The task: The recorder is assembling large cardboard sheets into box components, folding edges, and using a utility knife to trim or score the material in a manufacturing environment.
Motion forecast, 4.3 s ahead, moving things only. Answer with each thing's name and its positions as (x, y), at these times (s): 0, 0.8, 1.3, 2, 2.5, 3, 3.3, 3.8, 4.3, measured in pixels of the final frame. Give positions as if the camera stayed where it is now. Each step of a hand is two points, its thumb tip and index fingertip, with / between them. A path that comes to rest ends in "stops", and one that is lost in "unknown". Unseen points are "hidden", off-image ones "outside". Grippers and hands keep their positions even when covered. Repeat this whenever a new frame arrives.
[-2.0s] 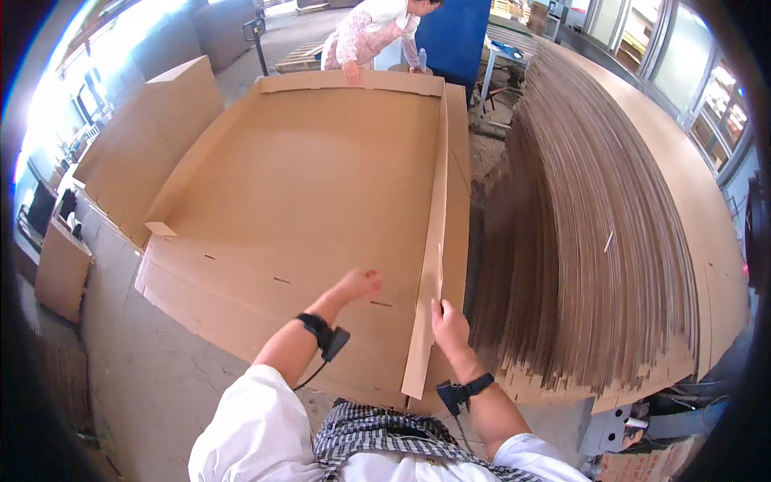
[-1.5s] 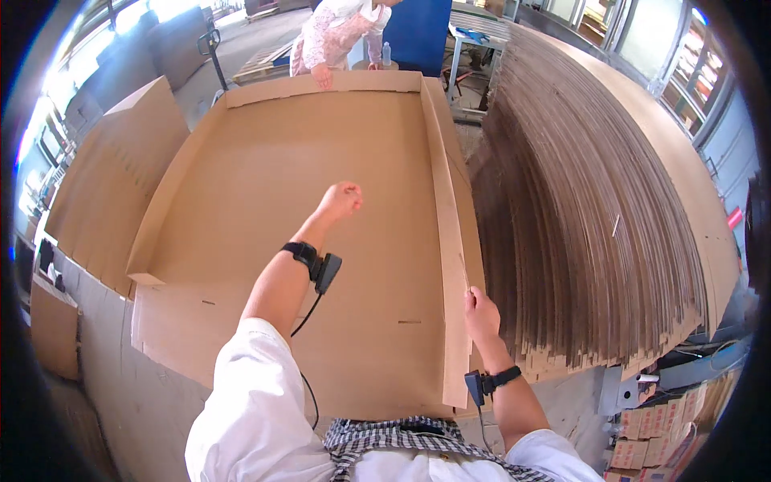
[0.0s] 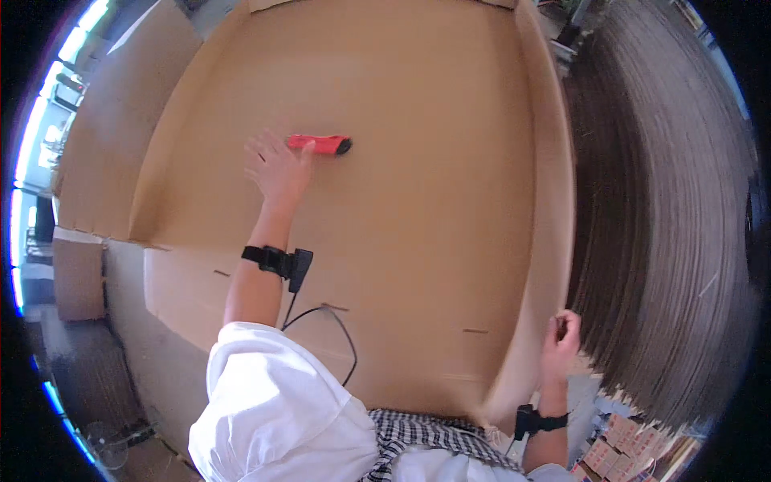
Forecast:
large folded cardboard tray: (355, 181) (335, 222) (379, 244) (412, 270) (402, 278) (416, 272) (417, 275) (434, 290) (423, 272)
red utility knife: (318, 145) (359, 211) (466, 341) (489, 321) (483, 313) (493, 321) (510, 323) stops
left hand: (308, 143)/(263, 133) (363, 220)/(355, 195) (463, 339)/(476, 329) (490, 324)/(480, 332) (475, 325)/(473, 322) (499, 326)/(496, 311) (508, 326)/(519, 304) (508, 330)/(518, 312) (513, 324)/(521, 310)
right hand: (555, 319)/(559, 315) (553, 310)/(560, 301) (551, 304)/(554, 295) (555, 300)/(551, 302) (559, 304)/(553, 302) (533, 336)/(540, 325) (521, 369)/(527, 358) (550, 321)/(563, 311) (513, 382)/(516, 371)

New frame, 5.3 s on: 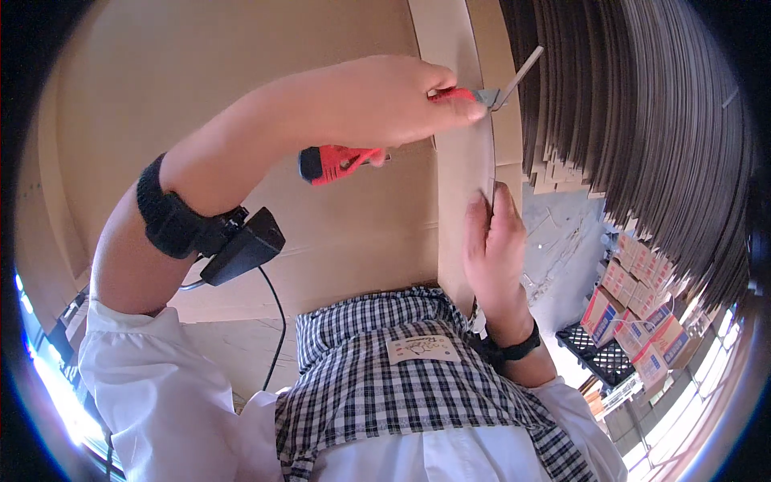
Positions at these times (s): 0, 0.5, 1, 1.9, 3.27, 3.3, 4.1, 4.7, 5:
large folded cardboard tray: (247, 78) (251, 88) (250, 96) (235, 106) (220, 8) (207, 1) hidden hidden hidden
red utility knife: (392, 133) (488, 101) (441, 122) (352, 170) (392, 123) (387, 120) outside hidden hidden
left hand: (461, 109)/(444, 112) (487, 98)/(459, 99) unknown
right hand: (476, 200)/(479, 193) (483, 186)/(484, 174) (483, 187)/(486, 172) (487, 175)/(484, 181) (550, 89)/(555, 73) (548, 90)/(554, 73) (524, 77)/(525, 63) (505, 100)/(509, 81) (437, 160)/(443, 132)

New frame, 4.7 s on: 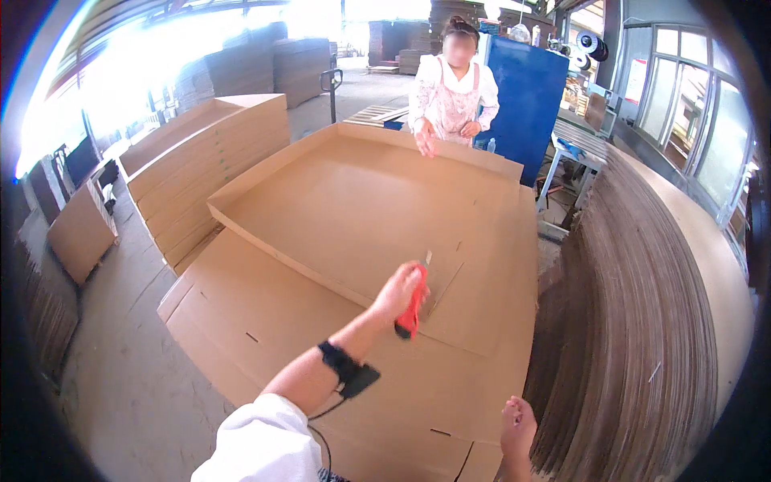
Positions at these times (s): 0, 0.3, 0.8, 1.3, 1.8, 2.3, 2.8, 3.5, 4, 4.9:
large folded cardboard tray: (379, 217) (379, 217) (379, 217) (379, 217) (379, 217) (381, 233) stops
red utility knife: (414, 301) (427, 188) (461, 155) (455, 150) (489, 156) stops
left hand: (420, 275)/(422, 267) (424, 181)/(421, 175) (464, 144)/(463, 152) (451, 135)/(433, 125) (404, 345)/(412, 329) (354, 332)/(353, 316) (358, 332)/(355, 324) stops
right hand: (508, 409)/(513, 401) (462, 430)/(471, 419) (450, 434)/(454, 430) (445, 450)/(449, 440) (447, 435)/(449, 430) stops

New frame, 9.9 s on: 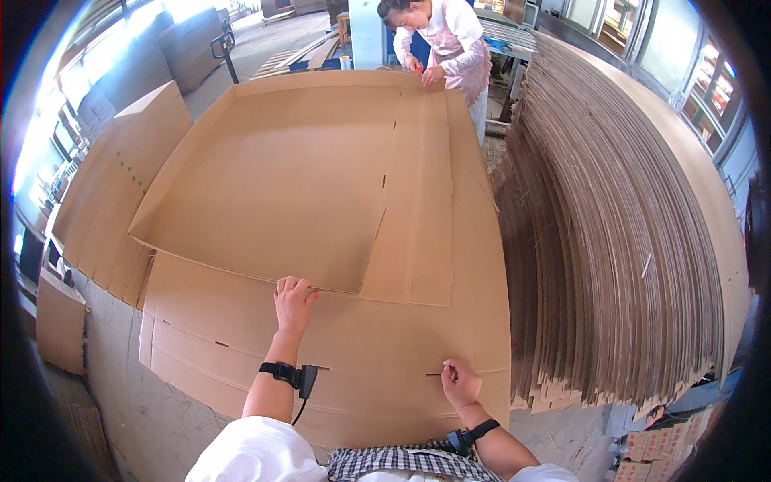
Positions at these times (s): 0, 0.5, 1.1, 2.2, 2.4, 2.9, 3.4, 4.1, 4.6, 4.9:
large folded cardboard tray: (307, 178) (308, 179) (308, 179) (307, 178) (309, 176) (308, 175) (308, 175) (306, 177) (328, 190) (310, 190)
right hand: (447, 366)/(448, 364) (448, 367)/(448, 365) (448, 367)/(448, 365) (448, 366)/(448, 365) (448, 367)/(448, 365) (448, 366)/(447, 365) (448, 366)/(447, 365) (448, 368)/(447, 366) (448, 369)/(447, 366) (476, 382)/(484, 369)

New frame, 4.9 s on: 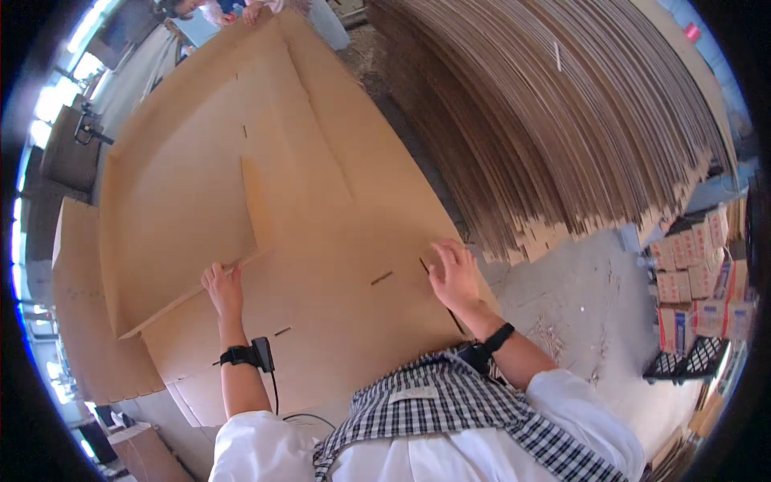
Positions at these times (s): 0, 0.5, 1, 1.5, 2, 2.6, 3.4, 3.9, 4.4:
large folded cardboard tray: (207, 181) (208, 165) stops
thin cardboard scrap strip: hidden (356, 85) (385, 72) hidden hidden hidden hidden hidden hidden
left hand: (236, 268)/(224, 265) (331, 233)/(321, 208) (337, 228)/(321, 205) (336, 231)/(320, 208) (334, 208)/(318, 194) (317, 182)/(299, 166) unknown
right hand: (431, 265)/(432, 247) (359, 109)/(369, 97) (386, 83)/(385, 87) (343, 76)/(349, 86) (346, 69)/(351, 74) (367, 45)/(367, 51) (307, 37)/(303, 42) (326, 36)/(322, 38) (319, 36)/(319, 43)

